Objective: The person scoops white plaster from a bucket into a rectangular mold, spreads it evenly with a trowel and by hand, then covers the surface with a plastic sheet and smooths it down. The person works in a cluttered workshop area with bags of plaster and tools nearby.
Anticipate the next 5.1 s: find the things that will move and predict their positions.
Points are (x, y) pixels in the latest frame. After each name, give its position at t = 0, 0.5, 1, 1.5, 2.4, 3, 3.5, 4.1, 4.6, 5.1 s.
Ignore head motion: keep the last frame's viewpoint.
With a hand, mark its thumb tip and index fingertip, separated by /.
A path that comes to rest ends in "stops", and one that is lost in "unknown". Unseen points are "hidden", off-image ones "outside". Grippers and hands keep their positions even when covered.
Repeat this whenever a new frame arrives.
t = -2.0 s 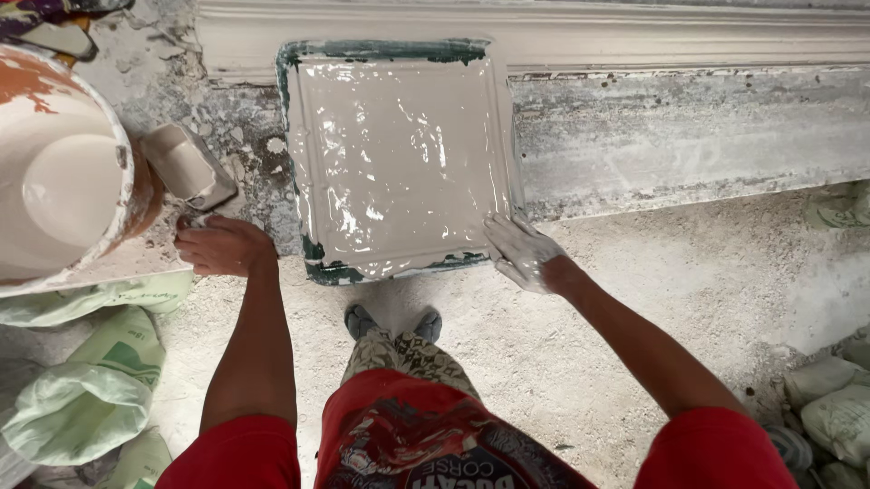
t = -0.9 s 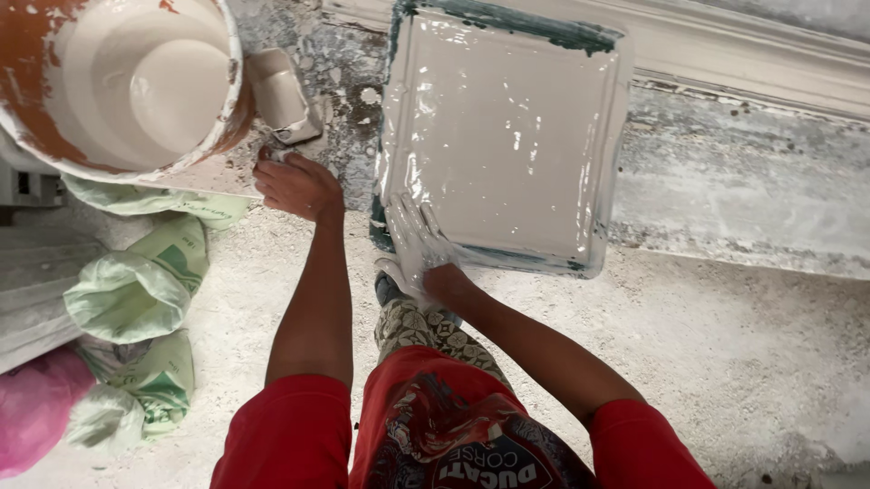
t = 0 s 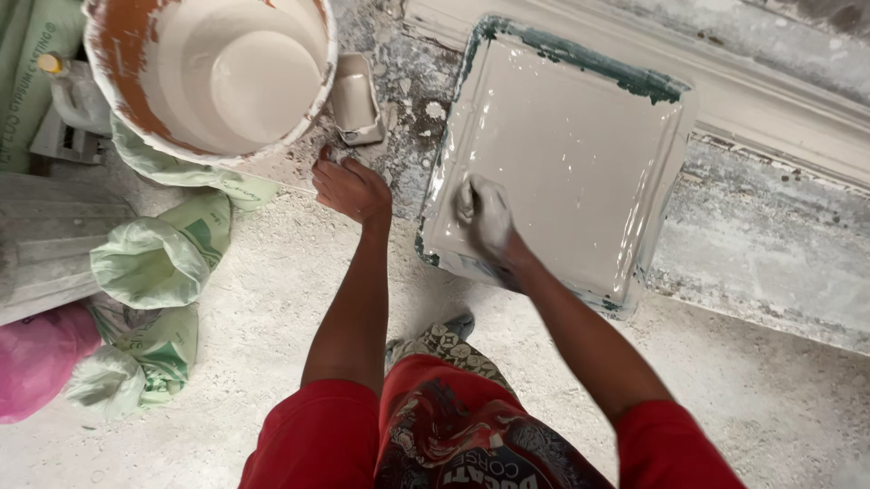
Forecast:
left hand: (342, 155)/(326, 143) (346, 150)/(327, 140) (357, 162)/(340, 155) (360, 171)/(345, 171) (361, 175)/(345, 171) (360, 171)/(344, 171) (361, 172)/(346, 172) (361, 165)/(344, 165) (358, 168)/(340, 166) (353, 170)/(336, 171)
right hand: (475, 171)/(463, 200) (434, 238)/(452, 189) (451, 128)/(471, 79) (526, 88)/(566, 53) (573, 53)/(543, 72) (488, 64)/(534, 34) (600, 91)/(660, 88) (551, 79)/(553, 72) (646, 124)/(635, 105) (645, 107)/(630, 96)

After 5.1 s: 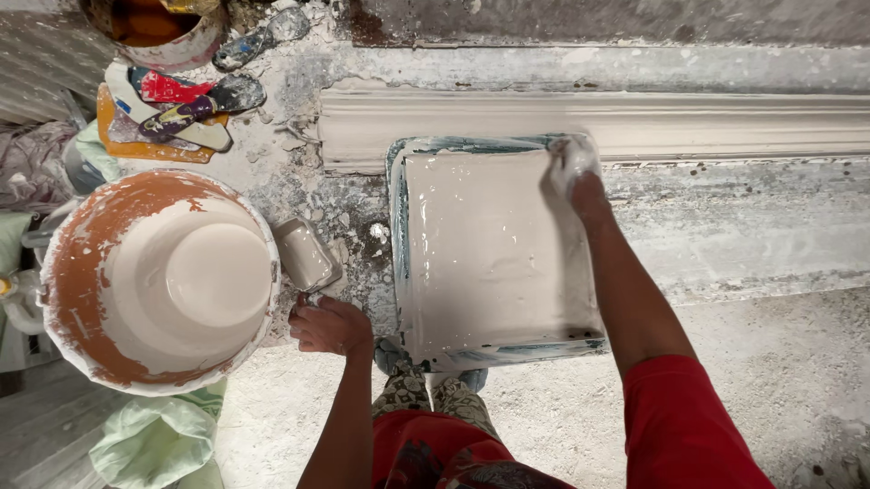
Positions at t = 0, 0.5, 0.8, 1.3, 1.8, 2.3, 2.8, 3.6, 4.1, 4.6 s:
left hand: (318, 298)/(303, 301) (318, 298)/(304, 302) (319, 298)/(307, 303) (321, 294)/(309, 295) (323, 293)/(310, 292) (327, 294)/(314, 295) (328, 296)/(313, 297) (319, 288)/(298, 291) (395, 313)/(392, 308) (390, 311)/(392, 315)
right hand: (550, 157)/(535, 152) (580, 149)/(569, 148) (593, 151)/(565, 128) (437, 232)/(441, 232) (393, 185)/(405, 138) (385, 179)/(410, 142) (427, 120)/(407, 137) (594, 264)/(598, 260) (597, 301)/(596, 320) (596, 302)/(598, 324)

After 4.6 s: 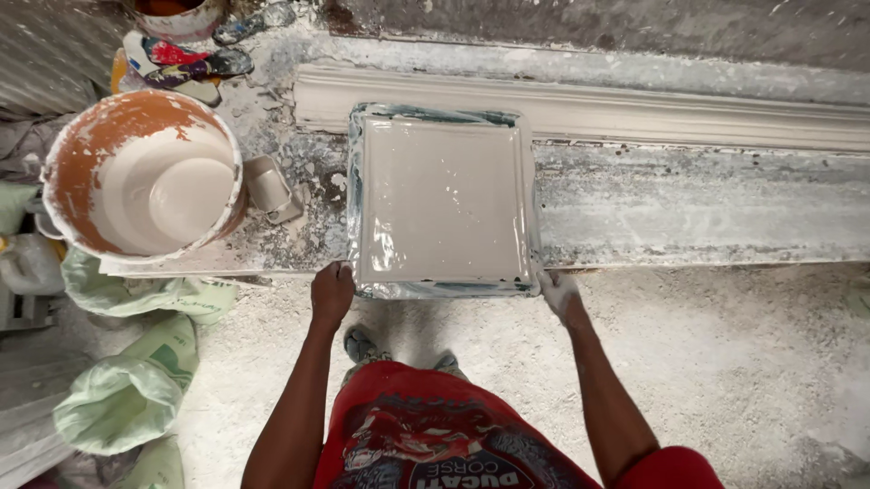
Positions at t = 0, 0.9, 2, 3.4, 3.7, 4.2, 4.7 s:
left hand: (347, 258)/(350, 266) (326, 278)/(323, 270) (313, 310)/(306, 300) (265, 321)/(250, 311) (223, 403)/(207, 398) (125, 480)/(109, 476) outside
right hand: (533, 263)/(537, 284) (516, 273)/(509, 254) (486, 276)/(481, 277) (444, 230)/(447, 216) (423, 200)/(427, 203) (290, 285)/(283, 279) (41, 363)/(39, 359)

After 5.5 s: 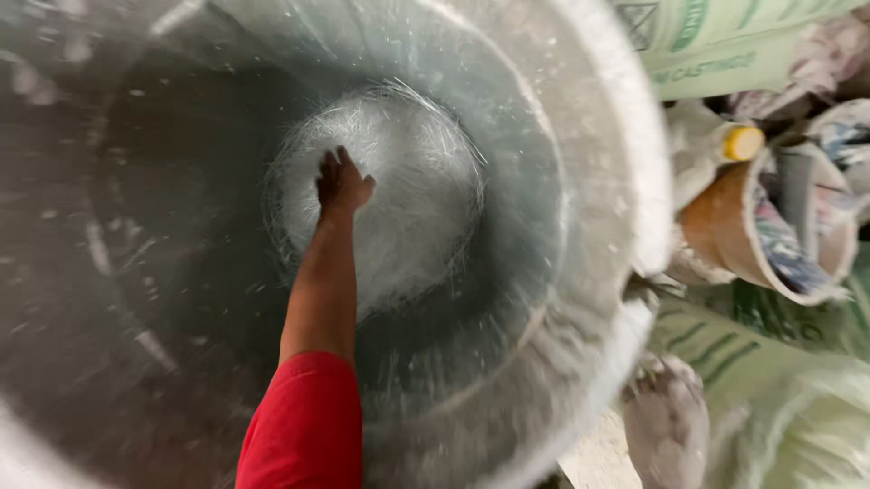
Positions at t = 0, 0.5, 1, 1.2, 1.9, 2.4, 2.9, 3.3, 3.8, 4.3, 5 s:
bundle of white fiberglass strands: (374, 190) (371, 178) (395, 177) (394, 204) (329, 427) hidden hidden hidden hidden hidden outside
left hand: (381, 171)/(336, 128) (374, 170)/(372, 166) (371, 211)/(375, 136) (354, 228)/(372, 157) unknown
right hand: (678, 381)/(667, 361) (685, 393)/(672, 370) (728, 423)/(702, 373) (707, 484)/(704, 417) (377, 430)/(423, 168) (584, 320)/(565, 144) unknown

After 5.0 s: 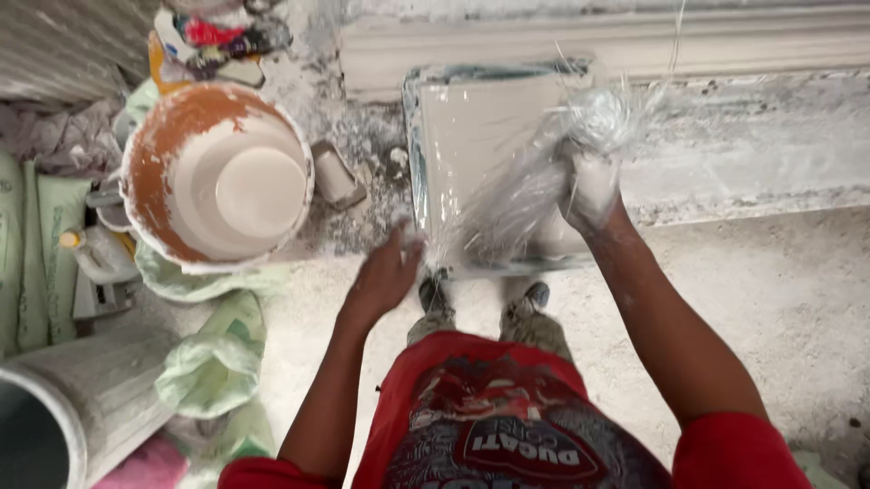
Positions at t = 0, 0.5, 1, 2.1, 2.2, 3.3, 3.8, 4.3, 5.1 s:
bundle of white fiberglass strands: (571, 143) (543, 33) (553, 50) outside outside (715, 45) (804, 4) (696, 13) (713, 15)
left hand: (428, 241)/(409, 217) (439, 189)/(439, 186) (469, 160)/(436, 141) (476, 81)/(478, 85) (446, 78)/(440, 81) (521, 50)/(509, 28) (517, 96)/(506, 101) (585, 118)/(583, 117) (592, 124)/(592, 124)
right hand: (565, 142)/(567, 126) (581, 24)/outside (600, 31)/(552, 25) outside outside (790, 35)/(758, 15) outside (725, 35)/(717, 22) (711, 40)/(725, 9)

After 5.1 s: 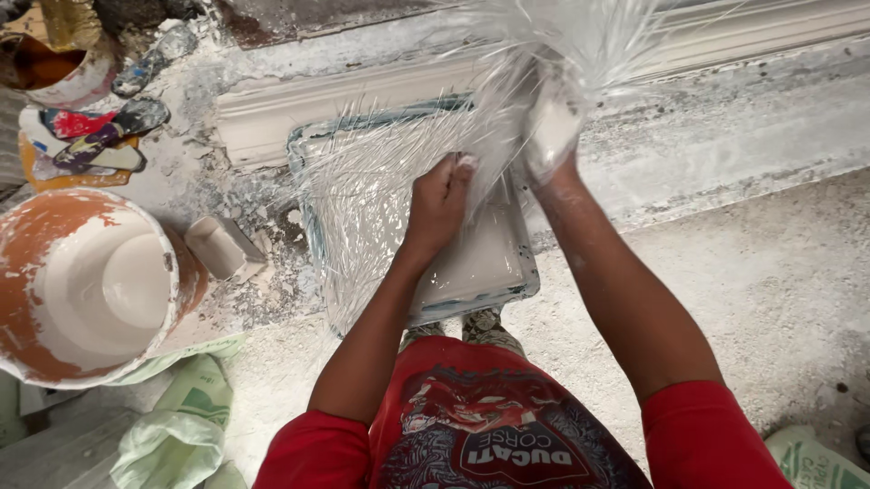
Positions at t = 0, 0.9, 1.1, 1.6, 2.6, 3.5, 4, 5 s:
bundle of white fiberglass strands: (551, 48) (595, 38) (620, 34) (555, 54) (631, 52) (526, 55) (536, 23) (468, 70)
left hand: (461, 167)/(469, 163) (445, 181)/(446, 181) (411, 198)/(396, 193) (419, 202)/(428, 198) (390, 250)/(375, 235) (451, 214)/(435, 194) (488, 266)/(484, 267) (482, 295)/(448, 293)
right hand: (551, 73)/(569, 36) (639, 11)/outside outside (571, 49)/(569, 19) (622, 63)/(573, 61) (507, 81)/(492, 84) outside (459, 75)/(442, 88)

